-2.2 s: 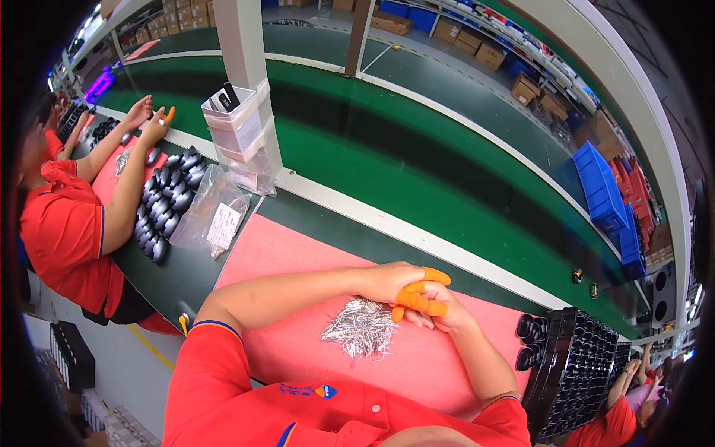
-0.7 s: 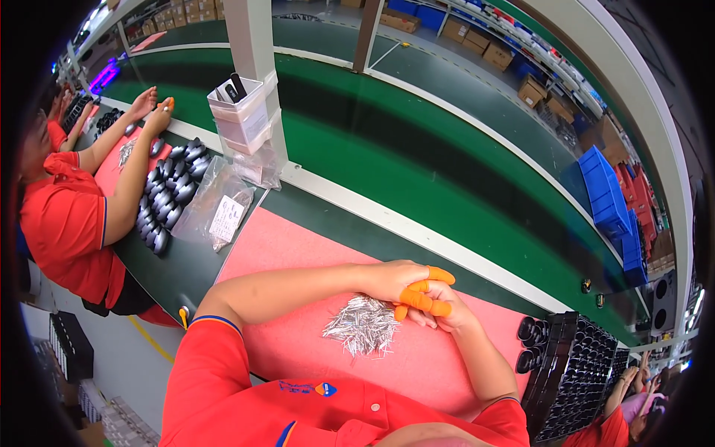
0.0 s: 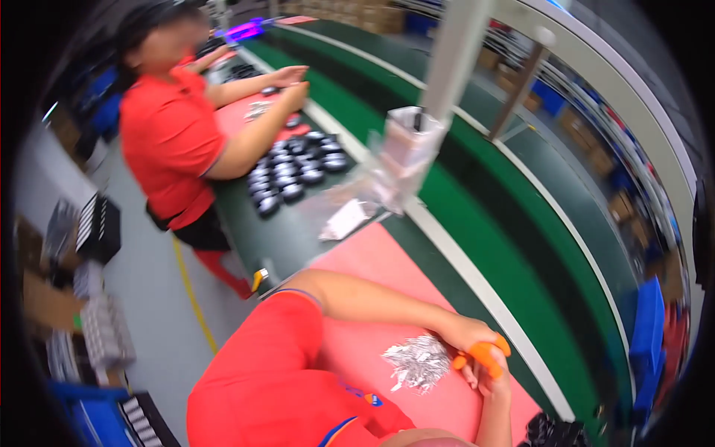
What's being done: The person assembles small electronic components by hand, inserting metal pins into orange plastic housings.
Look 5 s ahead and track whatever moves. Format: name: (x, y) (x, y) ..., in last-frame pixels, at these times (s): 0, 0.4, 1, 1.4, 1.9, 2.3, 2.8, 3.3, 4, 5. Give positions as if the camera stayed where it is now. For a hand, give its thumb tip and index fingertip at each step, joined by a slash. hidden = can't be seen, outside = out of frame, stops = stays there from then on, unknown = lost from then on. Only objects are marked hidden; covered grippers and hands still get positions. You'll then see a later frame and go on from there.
left hand: (490, 366)/(499, 354) (490, 358)/(484, 355) (496, 346)/(487, 361) (478, 364)/(499, 349) (466, 373)/(499, 350) (481, 365)/(502, 347) (486, 365)/(501, 348) (490, 358)/(488, 356) (485, 369)/(499, 351) (492, 363)/(507, 350)

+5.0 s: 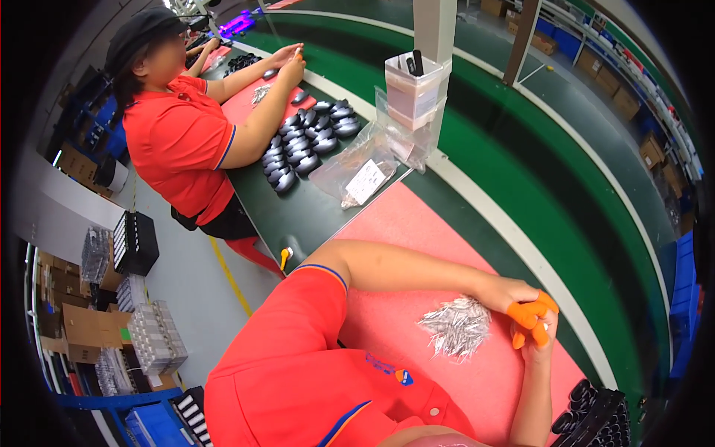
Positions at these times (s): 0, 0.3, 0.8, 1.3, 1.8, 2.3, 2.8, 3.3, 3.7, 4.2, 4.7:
white pen-shaped tool: hidden (542, 332) (566, 316) (548, 316) (542, 338) (542, 337) (535, 335) (531, 341) (517, 343) (512, 341) (509, 340)
left hand: (534, 330)/(550, 315) (529, 338)/(547, 321) (538, 301)/(555, 298) (540, 293)/(554, 284) (523, 339)/(554, 308) (522, 343)/(543, 323) (526, 341)/(547, 318) (527, 342)/(544, 317) (508, 346)/(543, 322) (508, 339)/(538, 320) (504, 337)/(534, 321)
right hand: (538, 316)/(520, 315) (530, 319)/(518, 319) (557, 301)/(534, 298) (531, 297)/(521, 296) (514, 319)/(517, 310) (514, 321)/(513, 314) (506, 320)/(508, 316) (504, 321)/(504, 321) (493, 326)/(492, 321) (489, 325)/(487, 323) (482, 325)/(484, 322)

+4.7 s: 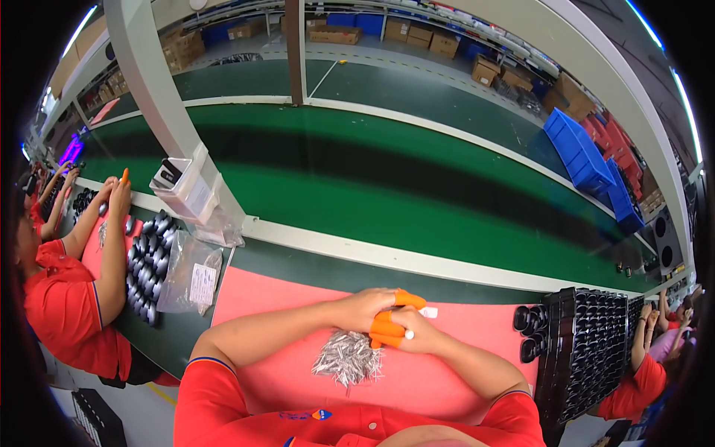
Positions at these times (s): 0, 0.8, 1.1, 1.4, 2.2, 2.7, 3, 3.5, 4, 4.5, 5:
white pen-shaped tool: (409, 334) (408, 343) (407, 339) (408, 339) (406, 339) (406, 341) (404, 340) (408, 340) (423, 330) (428, 327) (431, 327)
left hand: (401, 336)/(422, 304) (401, 341)/(421, 308) (401, 338)/(422, 306) (405, 336)/(422, 307) (401, 333)/(421, 305) (399, 339)/(422, 306) (396, 341)/(422, 305) (398, 340)/(422, 306) (409, 339)/(427, 304) (412, 337)/(427, 307) (415, 332)/(428, 306)
right hand: (374, 338)/(375, 334) (378, 343)/(372, 335) (378, 340)/(374, 334) (378, 341)/(375, 336) (378, 338)/(374, 334) (380, 340)/(374, 335) (380, 339)/(372, 333) (380, 339)/(373, 334) (386, 335)/(380, 332) (393, 332)/(387, 332) (392, 331)/(387, 329)

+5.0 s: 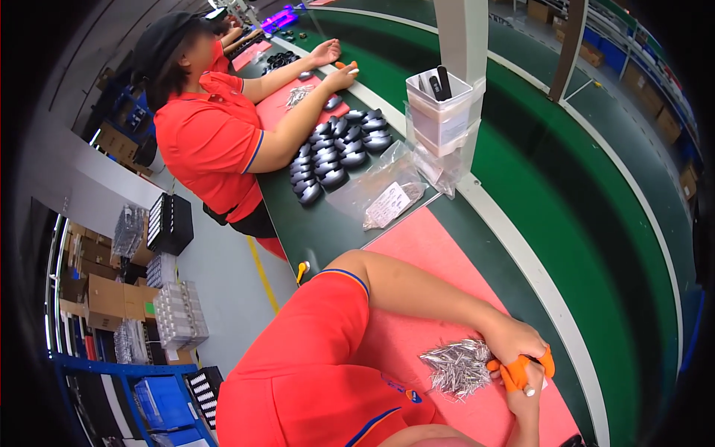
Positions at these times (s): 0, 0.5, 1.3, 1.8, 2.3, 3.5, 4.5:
white pen-shaped tool: (530, 392) (523, 396) (508, 395) (502, 386) stops
left hand: (521, 389)/(544, 374) (516, 391)/(541, 377) (508, 391)/(540, 376) (507, 379)/(539, 367) (511, 382)/(538, 368) (507, 381)/(537, 369) (504, 382)/(537, 368)
right hand: (503, 369)/(501, 364) (499, 372)/(498, 369) (494, 374)/(492, 365) (492, 369)/(487, 362) stops

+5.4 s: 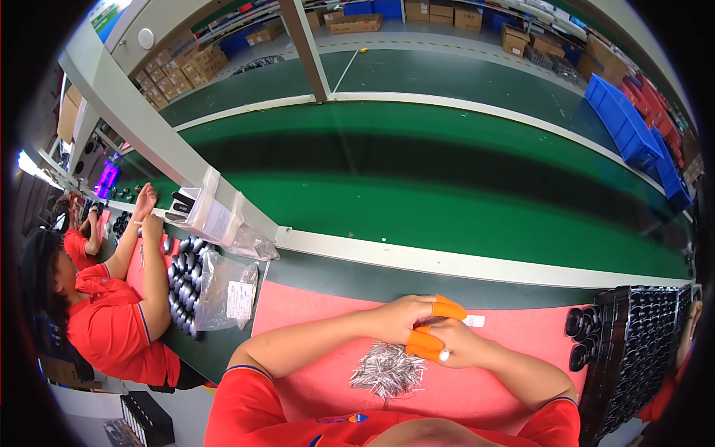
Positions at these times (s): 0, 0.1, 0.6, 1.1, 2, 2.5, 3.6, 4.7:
white pen-shaped tool: (444, 355) (444, 356) (444, 356) (441, 360) (443, 358) (447, 356) (440, 354) (428, 344)

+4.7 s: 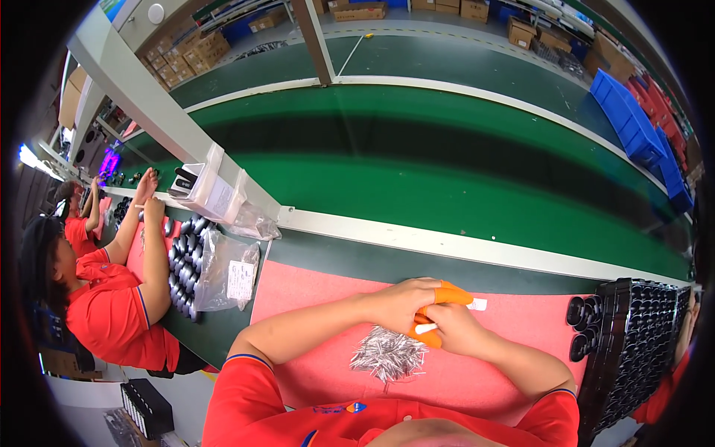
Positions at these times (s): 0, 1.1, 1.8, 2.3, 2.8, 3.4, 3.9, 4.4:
white pen-shaped tool: (428, 327) (406, 310) (402, 286) (401, 286) (398, 299) (405, 296) (403, 301) (401, 301)
left hand: (434, 344)/(466, 302) (438, 326)/(465, 285) (402, 271)/(447, 239) (412, 274)/(447, 247) (424, 289)/(456, 266) (424, 294)/(458, 266) (431, 296)/(460, 276) (435, 300)/(460, 280)
right hand: (419, 330)/(415, 318) (417, 327)/(412, 315) (430, 297)/(428, 287) (429, 305)/(430, 284) (437, 296)/(429, 295) (424, 314)/(430, 295) (426, 311)/(426, 303) (426, 314)/(427, 303)

